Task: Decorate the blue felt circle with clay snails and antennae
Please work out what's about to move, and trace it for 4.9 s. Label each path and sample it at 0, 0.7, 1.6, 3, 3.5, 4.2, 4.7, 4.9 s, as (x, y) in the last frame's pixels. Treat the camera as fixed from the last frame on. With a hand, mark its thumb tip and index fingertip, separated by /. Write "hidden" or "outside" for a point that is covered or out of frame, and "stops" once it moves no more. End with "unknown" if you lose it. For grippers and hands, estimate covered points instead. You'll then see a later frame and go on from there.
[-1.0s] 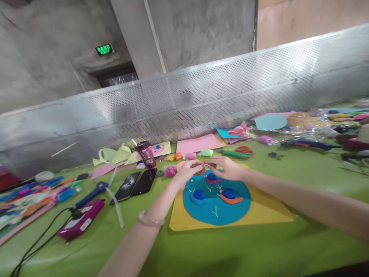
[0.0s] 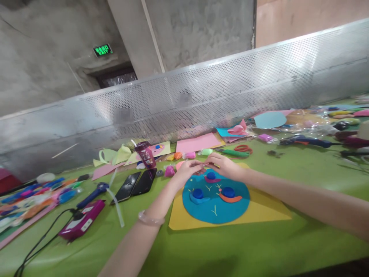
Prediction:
small pink clay ball: hidden (204, 163) (204, 163) hidden hidden hidden (207, 180) (209, 182)
left hand: (205, 165)/(205, 165) (205, 165)/(205, 165) (205, 166)/(205, 166) (200, 163)/(200, 164) (198, 162)/(200, 162) (200, 163)/(201, 164) stops
right hand: (207, 165)/(204, 166) (208, 165)/(204, 165) (208, 166)/(204, 166) (208, 166)/(205, 168) (207, 171)/(207, 173) (209, 177)/(209, 177) (210, 182)/(208, 183) (213, 191)/(213, 188)

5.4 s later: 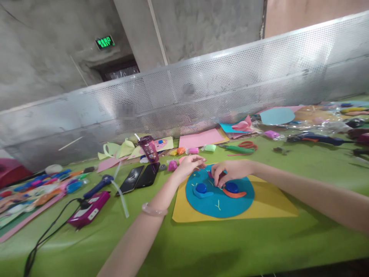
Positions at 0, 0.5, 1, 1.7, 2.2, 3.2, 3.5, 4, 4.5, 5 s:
right hand: (219, 188)/(217, 188) (219, 186)/(216, 186) (215, 183)/(217, 177) (213, 183)/(220, 178) (214, 182)/(219, 178) (215, 183)/(220, 178) (214, 184)/(220, 179) (214, 186)/(220, 180) (214, 185)/(219, 179) (209, 164)/(208, 162)

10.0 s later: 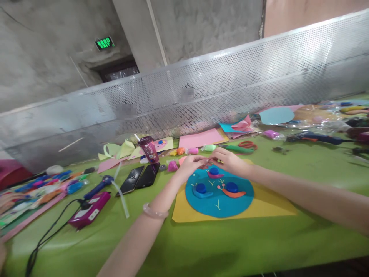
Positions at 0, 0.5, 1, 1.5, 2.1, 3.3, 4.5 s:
small pink clay ball: hidden (208, 161) (207, 161) (207, 161) (207, 160) (203, 161) (196, 180)
left hand: (209, 160)/(210, 160) (209, 160)/(210, 161) (211, 162)/(210, 164) (211, 162)/(210, 164) (209, 160)/(209, 162) (199, 156)/(200, 157) (199, 157)/(201, 158)
right hand: (211, 162)/(209, 161) (211, 163)/(210, 163) (210, 162)/(208, 163) (210, 163)/(209, 163) (210, 163)/(208, 162) (205, 165)/(203, 165) (197, 180)/(196, 183)

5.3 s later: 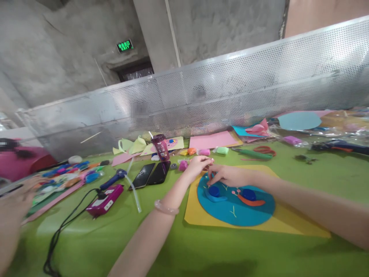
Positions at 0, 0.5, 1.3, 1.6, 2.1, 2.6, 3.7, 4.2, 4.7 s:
right hand: (218, 179)/(208, 189) (219, 177)/(207, 186) (219, 180)/(210, 190) (220, 161)/(212, 161) (214, 163)/(212, 163) (216, 158)/(213, 161) stops

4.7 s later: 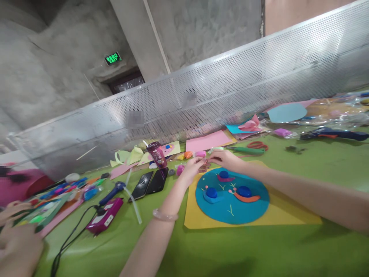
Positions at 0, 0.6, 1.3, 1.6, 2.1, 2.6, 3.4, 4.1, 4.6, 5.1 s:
small pink clay ball: (208, 159) (208, 158) (209, 159) (209, 162) (205, 170) (198, 182) (198, 185) (198, 185) stops
right hand: (209, 160)/(208, 162) (210, 157)/(207, 160) (210, 162)/(208, 163) (210, 162)/(208, 164) (206, 172)/(205, 174) (200, 182)/(198, 187) (202, 182)/(197, 186) (200, 183)/(199, 187) (204, 183)/(199, 188) (204, 182)/(199, 186)

